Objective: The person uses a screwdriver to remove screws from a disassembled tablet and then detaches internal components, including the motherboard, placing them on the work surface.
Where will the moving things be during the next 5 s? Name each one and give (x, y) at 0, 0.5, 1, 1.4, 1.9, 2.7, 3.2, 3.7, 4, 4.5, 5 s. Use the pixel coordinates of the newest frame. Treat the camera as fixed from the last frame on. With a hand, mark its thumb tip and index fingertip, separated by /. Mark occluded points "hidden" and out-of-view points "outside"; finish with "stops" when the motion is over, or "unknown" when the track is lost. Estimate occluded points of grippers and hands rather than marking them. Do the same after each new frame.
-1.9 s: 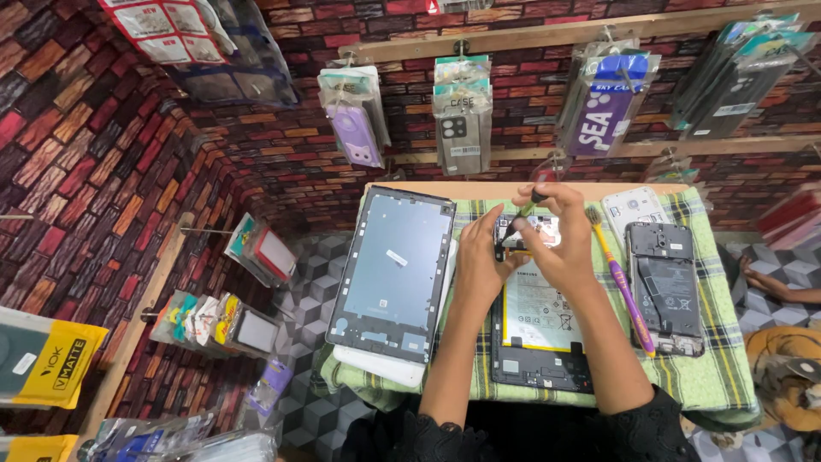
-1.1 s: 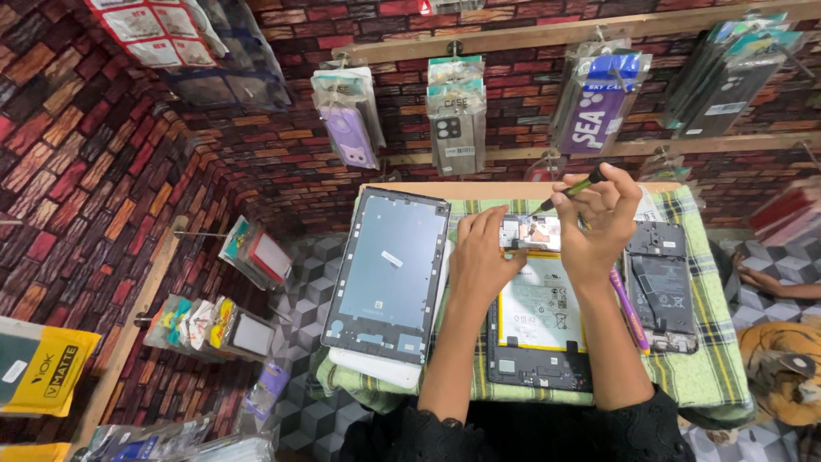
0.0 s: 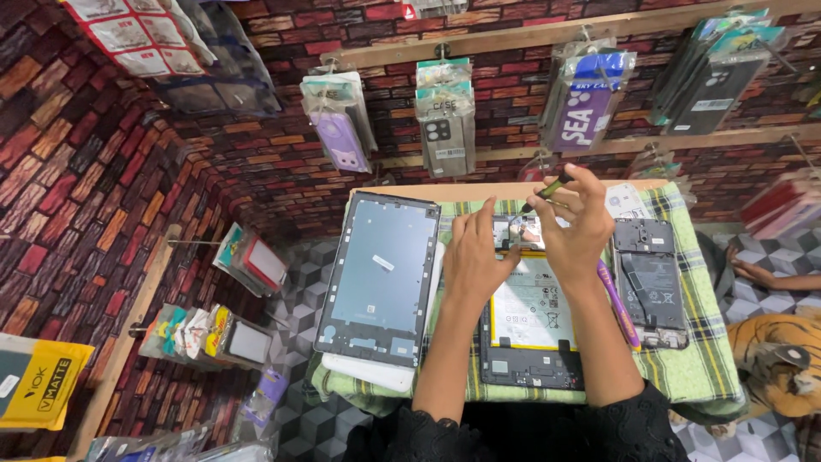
green and black screwdriver: (543, 195) (538, 196) (529, 197) (536, 196) (541, 196) (501, 218) (501, 221) (505, 219) (504, 221) (503, 216) (533, 203)
left hand: (517, 251)/(491, 198) (517, 249)/(503, 221) (513, 246)/(503, 223) (513, 244)/(503, 224) (514, 243)/(502, 222) (498, 255)/(495, 213) (500, 250)/(499, 210) (497, 252)/(485, 220) stops
right hand: (535, 195)/(570, 165) (528, 200)/(556, 171) (528, 204)/(548, 168) (539, 200)/(558, 165) (535, 198)/(569, 166) (495, 228)/(514, 193) (493, 233)/(512, 197) (513, 226)/(526, 194) (511, 224)/(522, 196) (496, 227)/(520, 189) (522, 207)/(558, 175)

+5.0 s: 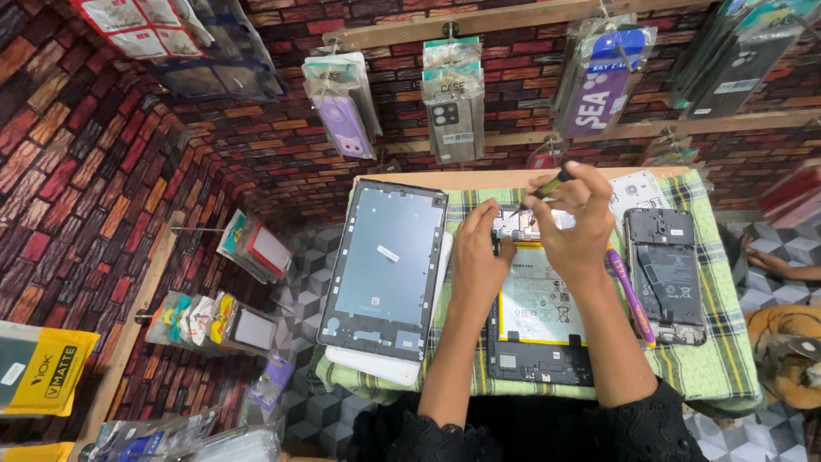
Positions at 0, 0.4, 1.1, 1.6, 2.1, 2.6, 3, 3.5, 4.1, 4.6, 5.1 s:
green and black screwdriver: (544, 191) (577, 180) (580, 179) (574, 181) (526, 201) (519, 206) (511, 211) (509, 212) (513, 210) (506, 212) (514, 209)
left hand: (509, 239)/(494, 204) (535, 241)/(506, 190) (537, 235)/(509, 194) (532, 243)/(509, 192) (511, 252)/(507, 188) (511, 251)/(503, 187) (511, 249)/(503, 186) (511, 250)/(503, 186) (514, 252)/(503, 187) (505, 243)/(508, 192) (516, 239)/(498, 188)
right hand: (532, 195)/(571, 162) (561, 179)/(613, 157) (564, 179)/(622, 156) (556, 182)/(610, 156) (514, 210)/(546, 169) (511, 212)/(540, 178) (504, 220)/(526, 186) (505, 223)/(525, 189) (512, 220)/(529, 187) (503, 227)/(522, 192) (511, 221)/(531, 183)

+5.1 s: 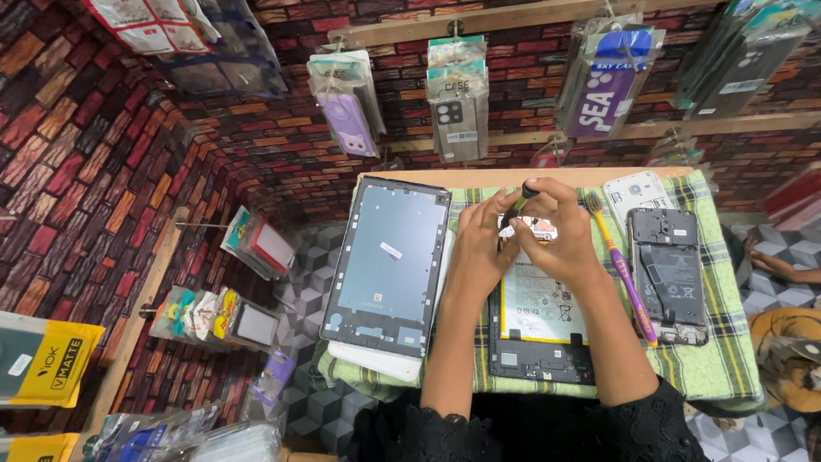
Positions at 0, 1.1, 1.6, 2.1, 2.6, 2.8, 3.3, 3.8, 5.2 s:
green and black screwdriver: (517, 208) (521, 205) (563, 185) (545, 185) (549, 184) (549, 184) (548, 185) (545, 188) (555, 185)
left hand: (518, 239)/(502, 187) (517, 242)/(499, 193) (505, 219)/(505, 213) (413, 284)/(411, 267) (486, 243)/(490, 226) (510, 217)/(511, 194) stops
right hand: (514, 220)/(534, 182) (517, 215)/(539, 181) (546, 195)/(599, 161) (536, 188)/(563, 160) (539, 188)/(567, 158) (540, 189)/(569, 157) (541, 192)/(568, 159) (538, 194)/(562, 165) (549, 191)/(580, 157)

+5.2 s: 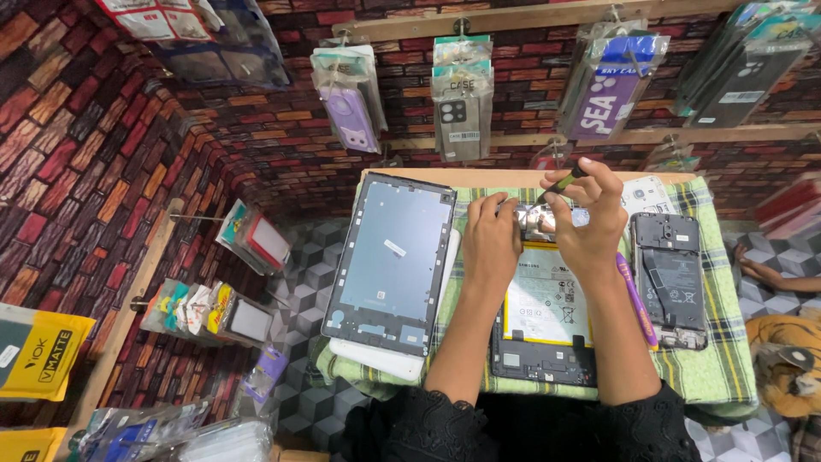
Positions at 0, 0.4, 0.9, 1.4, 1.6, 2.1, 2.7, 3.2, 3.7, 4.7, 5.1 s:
green and black screwdriver: (557, 187) (554, 188) (563, 185) (558, 186) (557, 186) (553, 187) (555, 185) (559, 189) (554, 190) (570, 185) (591, 179)
right hand: (550, 193)/(583, 160) (547, 196)/(575, 161) (555, 188)/(592, 156) (550, 193)/(583, 158) (550, 193)/(580, 159) (544, 196)/(570, 159) (547, 197)/(576, 159) (549, 195)/(584, 163) (544, 195)/(575, 162) (558, 191)/(603, 160) (571, 185)/(636, 162)

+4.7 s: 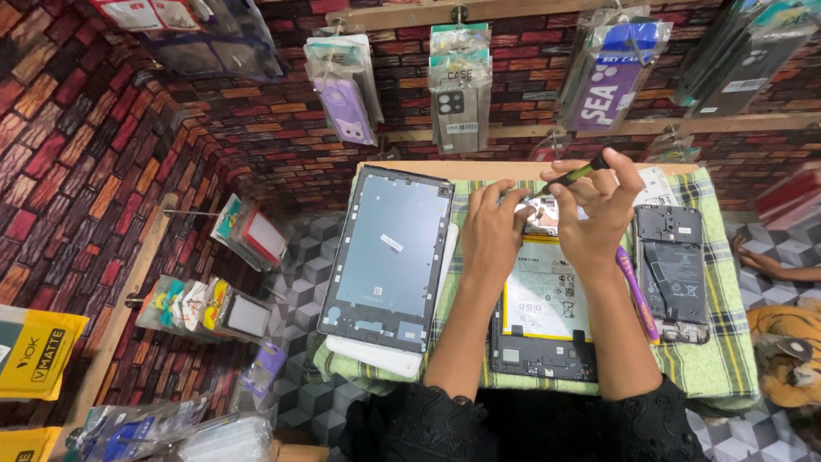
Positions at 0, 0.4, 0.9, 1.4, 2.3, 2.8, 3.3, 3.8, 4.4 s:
green and black screwdriver: (570, 177) (591, 171) (580, 170) (586, 184) (564, 316) (562, 318) (562, 320) (563, 320) (556, 312)
left hand: (527, 210)/(522, 195) (517, 204)/(517, 199) (396, 261)/(392, 250) (503, 283)/(505, 273) (514, 273)/(511, 259) stops
right hand: (558, 183)/(604, 151) (571, 177)/(637, 153) (563, 172)/(627, 141) (566, 204)/(622, 159) (551, 322)/(584, 304) (548, 322)/(582, 307) (547, 323)/(580, 313) (548, 324)/(583, 311) (552, 327)/(573, 300)

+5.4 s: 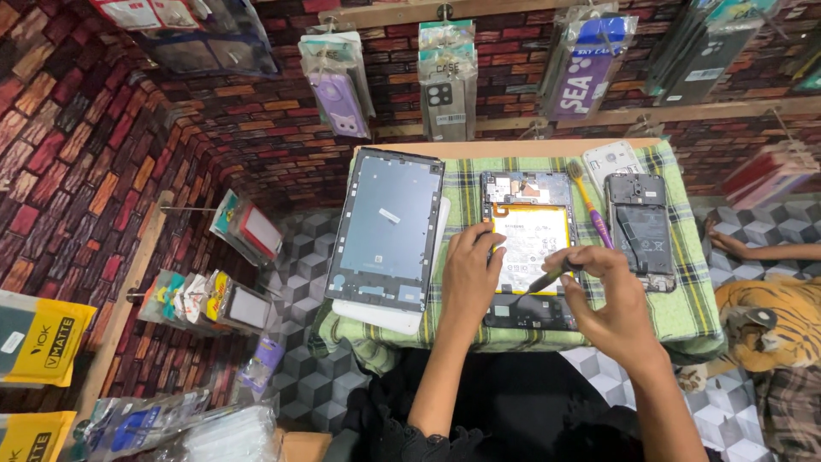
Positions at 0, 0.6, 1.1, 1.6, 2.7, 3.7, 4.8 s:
green and black screwdriver: (546, 278) (535, 278) (538, 283) (540, 283) (585, 273) (616, 292) (526, 308)
left hand: (503, 251)/(499, 239) (501, 250)/(499, 239) (503, 250)/(501, 237) (505, 251)/(502, 239) (514, 249)/(513, 239) (409, 274)/(405, 267) (486, 296)/(485, 289)
right hand: (557, 284)/(576, 256) (538, 288)/(559, 257) (538, 300)/(561, 271) (538, 298)/(564, 267) (564, 286)/(617, 260) (589, 303)/(657, 279) (508, 319)/(549, 297)

